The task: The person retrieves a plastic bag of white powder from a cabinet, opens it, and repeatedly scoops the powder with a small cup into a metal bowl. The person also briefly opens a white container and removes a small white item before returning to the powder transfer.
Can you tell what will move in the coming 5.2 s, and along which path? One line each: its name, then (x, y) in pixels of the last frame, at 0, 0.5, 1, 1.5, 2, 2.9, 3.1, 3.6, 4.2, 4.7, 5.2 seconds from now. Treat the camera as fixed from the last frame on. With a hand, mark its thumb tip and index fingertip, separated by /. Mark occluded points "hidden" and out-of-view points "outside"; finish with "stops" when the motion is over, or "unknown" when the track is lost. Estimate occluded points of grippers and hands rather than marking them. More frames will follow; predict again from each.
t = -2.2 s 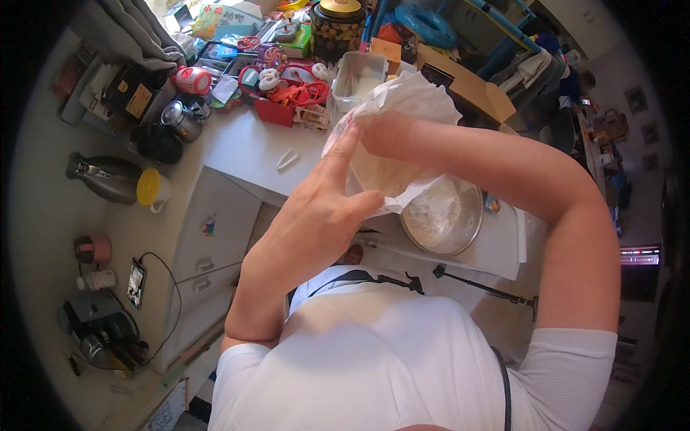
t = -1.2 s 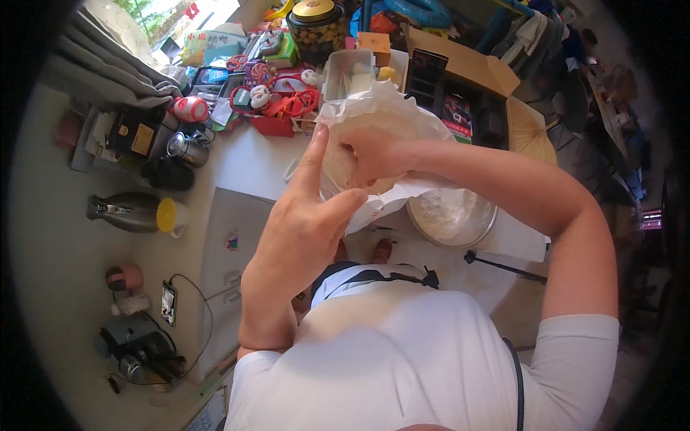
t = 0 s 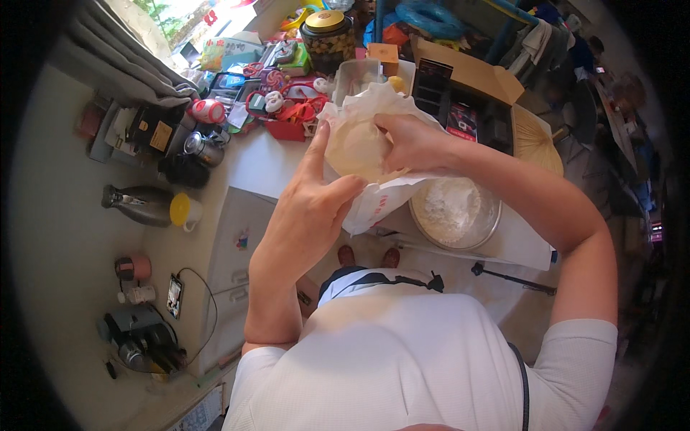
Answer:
small clear plastic cup: (362, 147) (357, 155) (362, 151) (361, 149) (424, 112) (456, 202) (450, 203) (457, 195) (474, 195) stops
left hand: (344, 191)/(365, 178) (345, 192)/(363, 182) (345, 192)/(365, 181) (347, 191)/(365, 181) (342, 189)/(358, 179) (331, 185)/(354, 179) (336, 184)/(355, 177) (337, 183)/(356, 179) stops
right hand: (383, 166)/(375, 142) (368, 183)/(347, 149) (372, 180)/(348, 149) (374, 177)/(359, 153) (435, 144)/(414, 108) (464, 210)/(469, 190) (459, 217)/(463, 197) (462, 199)/(471, 182) (480, 200)/(487, 178) (480, 206)/(484, 184) (483, 210)/(486, 188)

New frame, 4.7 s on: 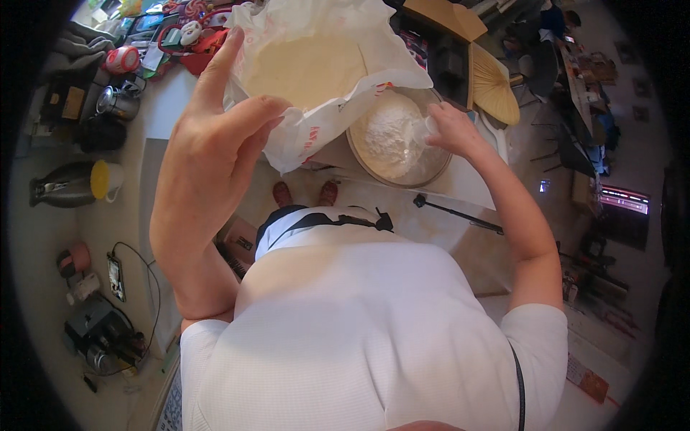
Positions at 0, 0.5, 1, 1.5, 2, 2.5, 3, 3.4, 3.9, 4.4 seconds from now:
white plastic bag of powder: (313, 75) (314, 73) (315, 66) (311, 63) (307, 60) (305, 65) (311, 66) (311, 62) (314, 66) (311, 69)
small clear plastic cup: (422, 130) (423, 133) (498, 95) hidden hidden hidden hidden hidden (276, 98) (281, 83)
left hand: (258, 118)/(278, 105) (258, 118)/(279, 105) (265, 131)/(281, 117) (273, 132)/(290, 116) (274, 135)/(292, 120) (262, 139)/(283, 123) (266, 136)/(280, 124) (264, 139)/(280, 124) (269, 130)/(288, 117) (267, 129)/(293, 111)
right hand: (430, 139)/(435, 117) (432, 144)/(436, 121) (501, 108)/(510, 91) (329, 72)/(323, 47) (336, 76)/(326, 68) (304, 73)/(291, 64) (275, 76)/(271, 72) (286, 96)/(266, 96) (303, 121)/(276, 89) (304, 112)/(285, 77)

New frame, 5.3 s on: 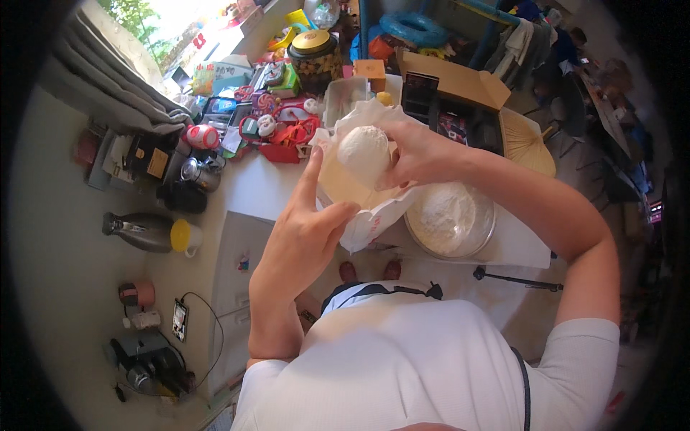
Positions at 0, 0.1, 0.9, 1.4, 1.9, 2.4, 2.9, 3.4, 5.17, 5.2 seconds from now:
white plastic bag of powder: (367, 176) (366, 180) (382, 172) (378, 175) (372, 177) (369, 177) (368, 179) (369, 183) (378, 171) (377, 172)
small clear plastic cup: (365, 154) (374, 143) (454, 207) (455, 205) (457, 200) (471, 182) (465, 193) (475, 214) (505, 175) (510, 165)
left hand: (342, 219)/(356, 207) (339, 219)/(355, 208) (328, 211)/(349, 202) (331, 210)/(348, 201) (337, 212)/(353, 204) (339, 210)/(355, 201) (339, 209)/(353, 199) (337, 208)/(354, 199) (333, 212)/(348, 200) (332, 212)/(349, 201)
right hand: (380, 186)/(363, 150) (389, 177)/(368, 139) (461, 221)/(462, 199) (466, 218)/(467, 195) (468, 206)/(471, 186) (474, 187)/(481, 170) (470, 200)/(477, 180) (479, 218)/(481, 200) (511, 179)/(508, 168) (519, 171)/(514, 159)

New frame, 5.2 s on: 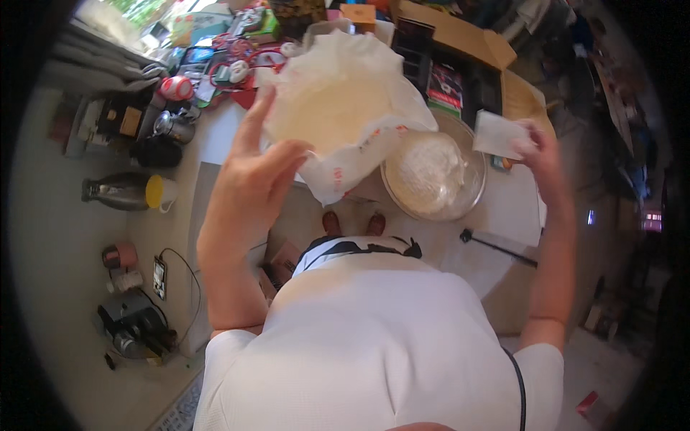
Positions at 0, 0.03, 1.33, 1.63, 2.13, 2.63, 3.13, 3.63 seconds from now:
white plastic bag of powder: (340, 114) (337, 115) (330, 114) (322, 112) (330, 113) (327, 117) stops
small clear plastic cup: (500, 135) (507, 125) hidden hidden hidden (308, 130) (311, 114) (299, 120)
left hand: (285, 161)/(301, 147) (285, 161)/(302, 148) (296, 180)/(316, 170) (297, 182)/(316, 171) (294, 178)/(317, 163) (293, 172)/(315, 158) (294, 168)/(316, 156) (301, 161)/(319, 152)
right hand: (507, 141)/(504, 128) (517, 133)/(512, 119) (361, 118)/(357, 116) (365, 137)/(351, 129) (343, 159)/(327, 137) (328, 153)/(316, 126) (331, 143)/(319, 110) (307, 151)/(302, 106)

